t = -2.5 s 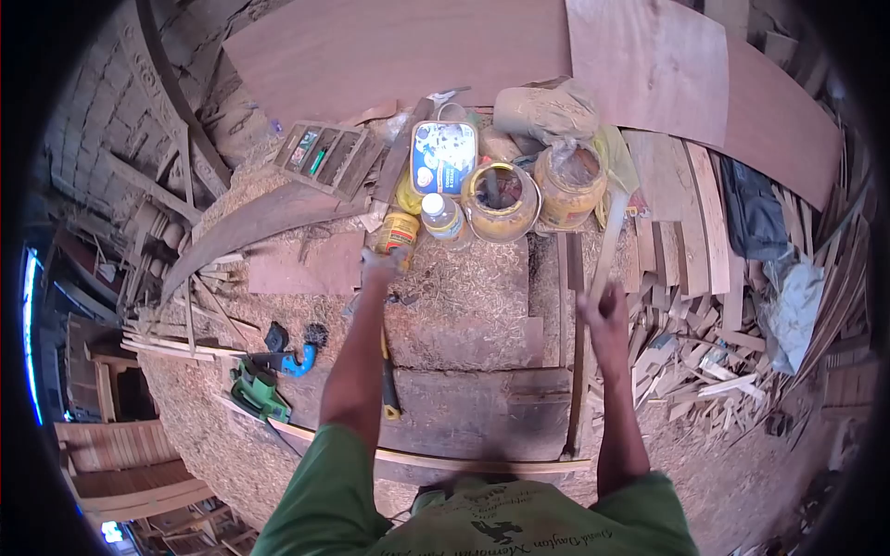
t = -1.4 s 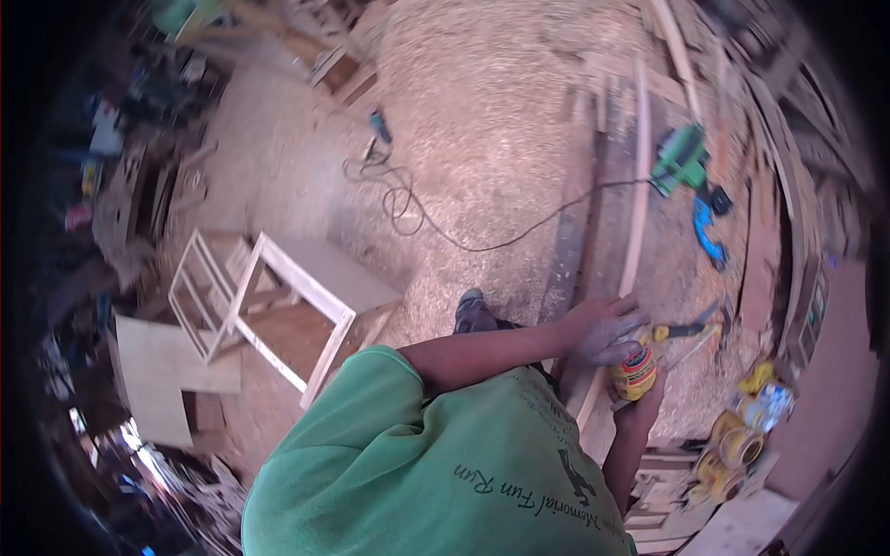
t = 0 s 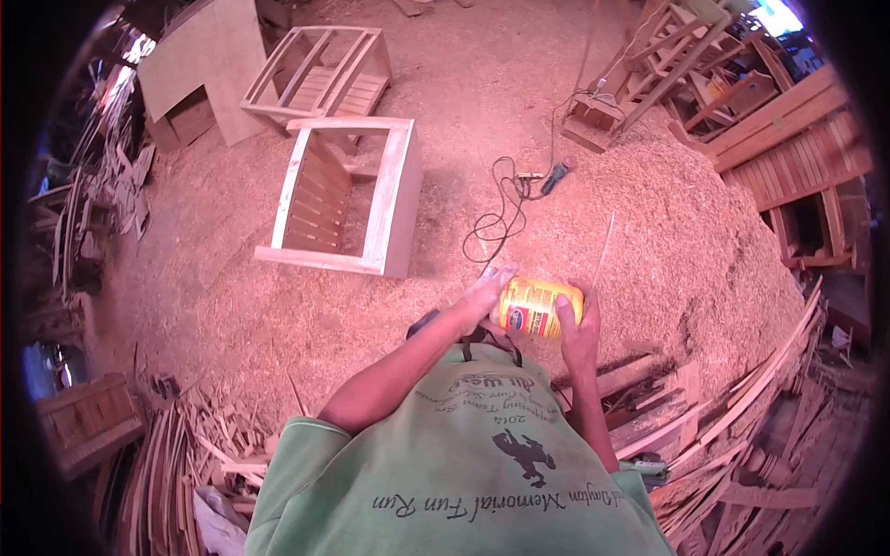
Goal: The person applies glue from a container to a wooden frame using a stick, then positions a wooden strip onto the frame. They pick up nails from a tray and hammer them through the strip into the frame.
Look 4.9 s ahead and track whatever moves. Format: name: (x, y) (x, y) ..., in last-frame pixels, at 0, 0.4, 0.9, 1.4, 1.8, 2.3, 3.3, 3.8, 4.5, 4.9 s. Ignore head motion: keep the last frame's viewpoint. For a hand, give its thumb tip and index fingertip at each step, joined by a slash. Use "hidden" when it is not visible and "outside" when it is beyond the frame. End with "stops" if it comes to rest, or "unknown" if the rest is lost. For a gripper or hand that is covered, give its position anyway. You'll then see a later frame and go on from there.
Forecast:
small yellow glue jar: (540, 307) (495, 312) (379, 374) (424, 433) (502, 421) (485, 435) (429, 397) (414, 379) (468, 406) (480, 418)
round jar lid: (496, 300) (460, 320) hidden hidden hidden hidden hidden hidden hidden hidden
short wooden glue stick: (605, 247) (528, 236) (513, 295) (344, 228) (327, 229) (295, 205) (369, 180) (345, 215) (271, 228) (257, 241)
wooden frame with solid panel and slats: (345, 195) (345, 195) (345, 195) (345, 195) (355, 201) (329, 222) (358, 269) (338, 283) (315, 292) (306, 261)
left hand: (515, 264)/(514, 279) (481, 301)/(455, 307) (371, 373)/(348, 380) (405, 448)/(416, 457) (483, 445)/(506, 445) (471, 456)/(493, 460) (417, 407)/(430, 425) (403, 388)/(415, 403) (466, 428)/(487, 425) (475, 431)/(494, 439)
right hand: (566, 295)/(573, 282) (523, 279)/(514, 289) (528, 323)/(529, 325) (360, 249)/(373, 248) (332, 247)/(347, 255) (298, 216)/(304, 229) (375, 188)/(375, 208) (342, 222)/(342, 239) (279, 236)/(282, 251) (265, 255)/(274, 262)

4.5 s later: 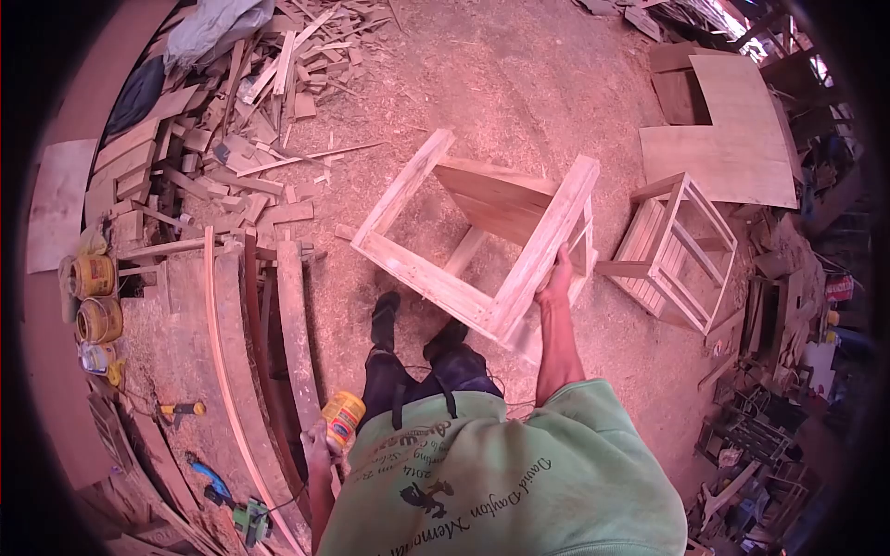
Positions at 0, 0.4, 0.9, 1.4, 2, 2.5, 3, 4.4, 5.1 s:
small yellow glue jar: (341, 418) (325, 423) (291, 347) (408, 398) (506, 433) (509, 459) (467, 456) (218, 366) (187, 352)
round jar lid: hidden hidden (262, 355) (381, 395) (429, 371) (487, 509) (444, 500) hidden hidden
short wooden glue stick: (577, 236) (569, 214) (429, 242) (473, 373) (584, 451) (562, 435) (549, 415) (236, 310) (176, 354)
wooden frame with solid panel and slats: (480, 239) (521, 241) (494, 216) stops
left hand: (319, 420)/(318, 431) (314, 423)/(301, 429) (282, 354)/(262, 335) (391, 422)/(418, 378) (433, 354)/(458, 338) (507, 520)/(524, 488) (461, 534)/(466, 458) (231, 388)/(207, 354) (202, 364)/(171, 347)
right hand: (566, 245)/(545, 237) (551, 223)/(535, 220) (425, 272)/(438, 270) (467, 374)/(427, 345) (562, 454)/(554, 414) (542, 448)/(513, 422) (506, 433)/(477, 425) (240, 349)/(249, 348) (202, 372)/(190, 350)

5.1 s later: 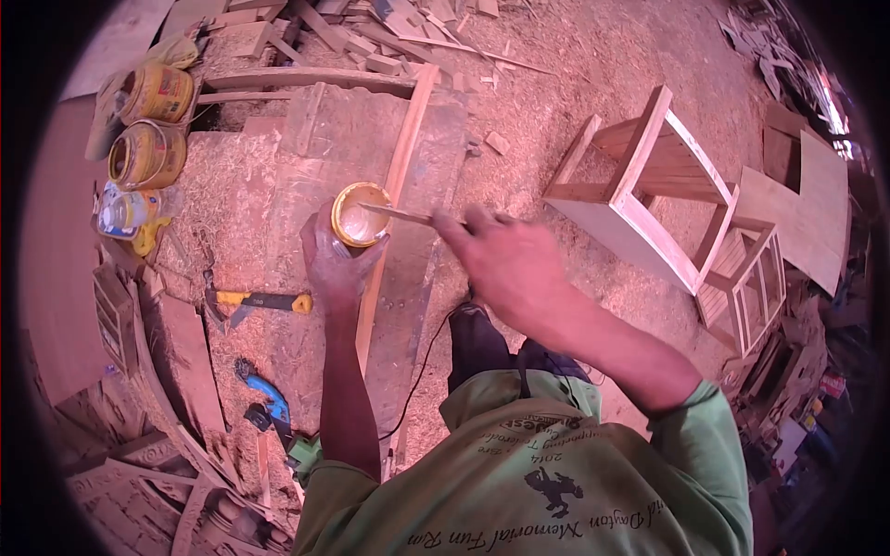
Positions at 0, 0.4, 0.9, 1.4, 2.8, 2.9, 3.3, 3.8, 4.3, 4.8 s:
small yellow glue jar: (362, 217) (346, 219) (352, 220) (483, 187) (656, 211) (657, 212) (650, 208) stops
short wooden glue stick: (403, 214) (450, 214) (501, 216) (543, 218) (687, 310) (691, 313) (688, 298) (691, 307) (688, 301) (684, 279)
left hand: (383, 240)/(333, 202) (370, 238)/(330, 204) (380, 240)/(341, 202) (484, 216)/(469, 158) (660, 226)/(650, 194) (661, 227)/(651, 195) (654, 223)/(643, 190) (655, 224)/(644, 195) (660, 227)/(650, 198) (653, 225)/(645, 191)
right hand: (471, 256)/(447, 214) (380, 240)/(384, 229) (394, 238)/(395, 234) (588, 245)/(571, 228) (675, 328)/(683, 322) (680, 330)/(687, 324) (676, 319)/(683, 310) (684, 321)/(688, 313) (680, 319)/(685, 309) (671, 298)/(681, 290)

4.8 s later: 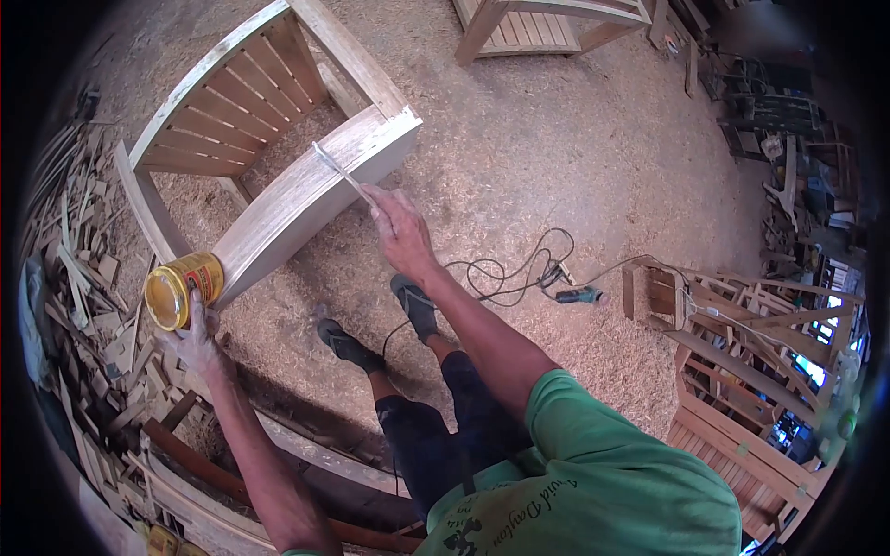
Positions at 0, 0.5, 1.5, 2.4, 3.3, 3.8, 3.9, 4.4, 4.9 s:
small yellow glue jar: (184, 289) (184, 290) (216, 460) (229, 475) stops
short wooden glue stick: (345, 174) (379, 188) (369, 187) (253, 305) (217, 344) (222, 326) (227, 334) (257, 296) (258, 288)
left hand: (199, 295)/(163, 300) (197, 294)/(164, 298) (234, 472)/(198, 454) (247, 496)/(219, 472) stops
right hand: (379, 211)/(367, 186) (413, 227)/(395, 204) (405, 230)/(385, 198) (298, 327)/(267, 307) (242, 365)/(226, 349) (248, 355)/(234, 336) (249, 358)/(235, 338) (283, 329)/(275, 309) (291, 322)/(276, 301)

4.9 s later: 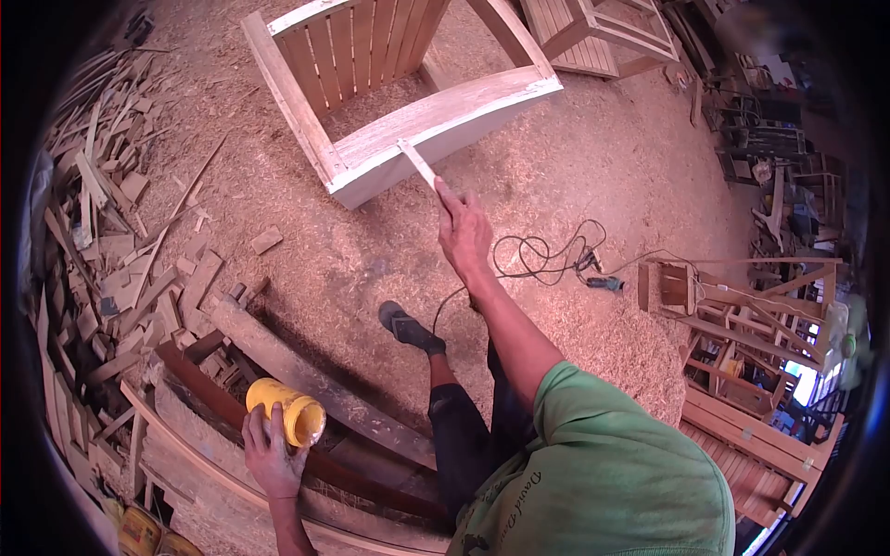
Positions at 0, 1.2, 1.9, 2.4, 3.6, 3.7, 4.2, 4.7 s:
small yellow glue jar: (286, 413) (287, 410) (287, 411) (283, 411) outside outside outside outside
short wooden glue stick: (421, 167) (483, 133) (520, 119) (465, 160) outside outside outside (192, 521)
left hand: (309, 441)/(275, 407) (313, 439)/(275, 404) (309, 439)/(274, 404) (301, 429)/(264, 401) outside outside outside outside
right hand: (447, 207)/(441, 181) (495, 166)/(492, 148) (529, 158)/(530, 140) (486, 190)/(473, 172) outside outside outside (208, 514)/(194, 505)

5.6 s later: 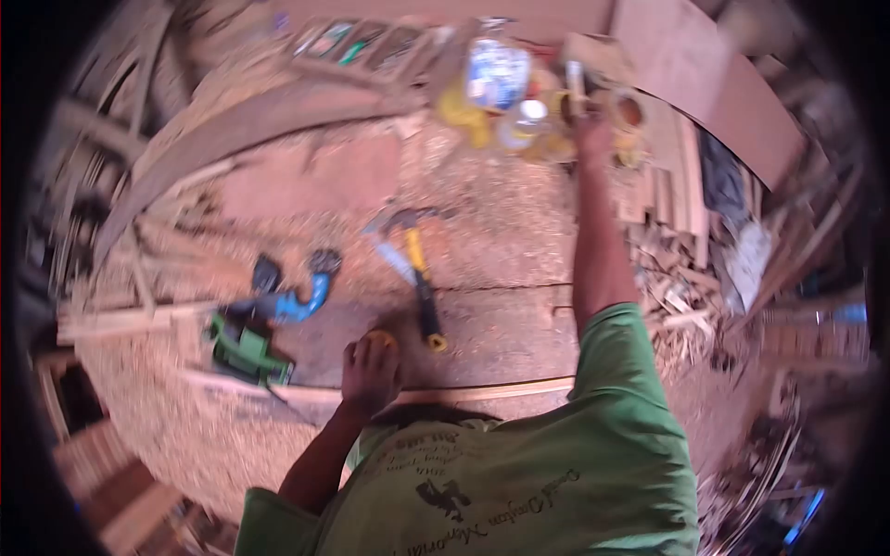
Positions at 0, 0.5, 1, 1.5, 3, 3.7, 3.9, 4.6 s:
small yellow glue jar: (381, 342) (367, 342) (373, 354) (380, 367) hidden hidden hidden hidden
short wooden glue stick: (576, 86) (551, 114) hidden hidden hidden hidden hidden hidden
long wooden strip: (410, 396) (410, 396) (399, 406) (455, 438) outside outside outside outside
left hand: (397, 368)/(392, 346) (400, 371)/(393, 346) (395, 414)/(388, 394) (376, 440)/(374, 422) outside (574, 476)/(575, 467) (550, 473)/(549, 467) (543, 482)/(543, 477)
right hand: (576, 110)/(582, 106) (436, 315)/(433, 305) (428, 414)/(424, 402) (458, 450)/(463, 439) outside outside stops

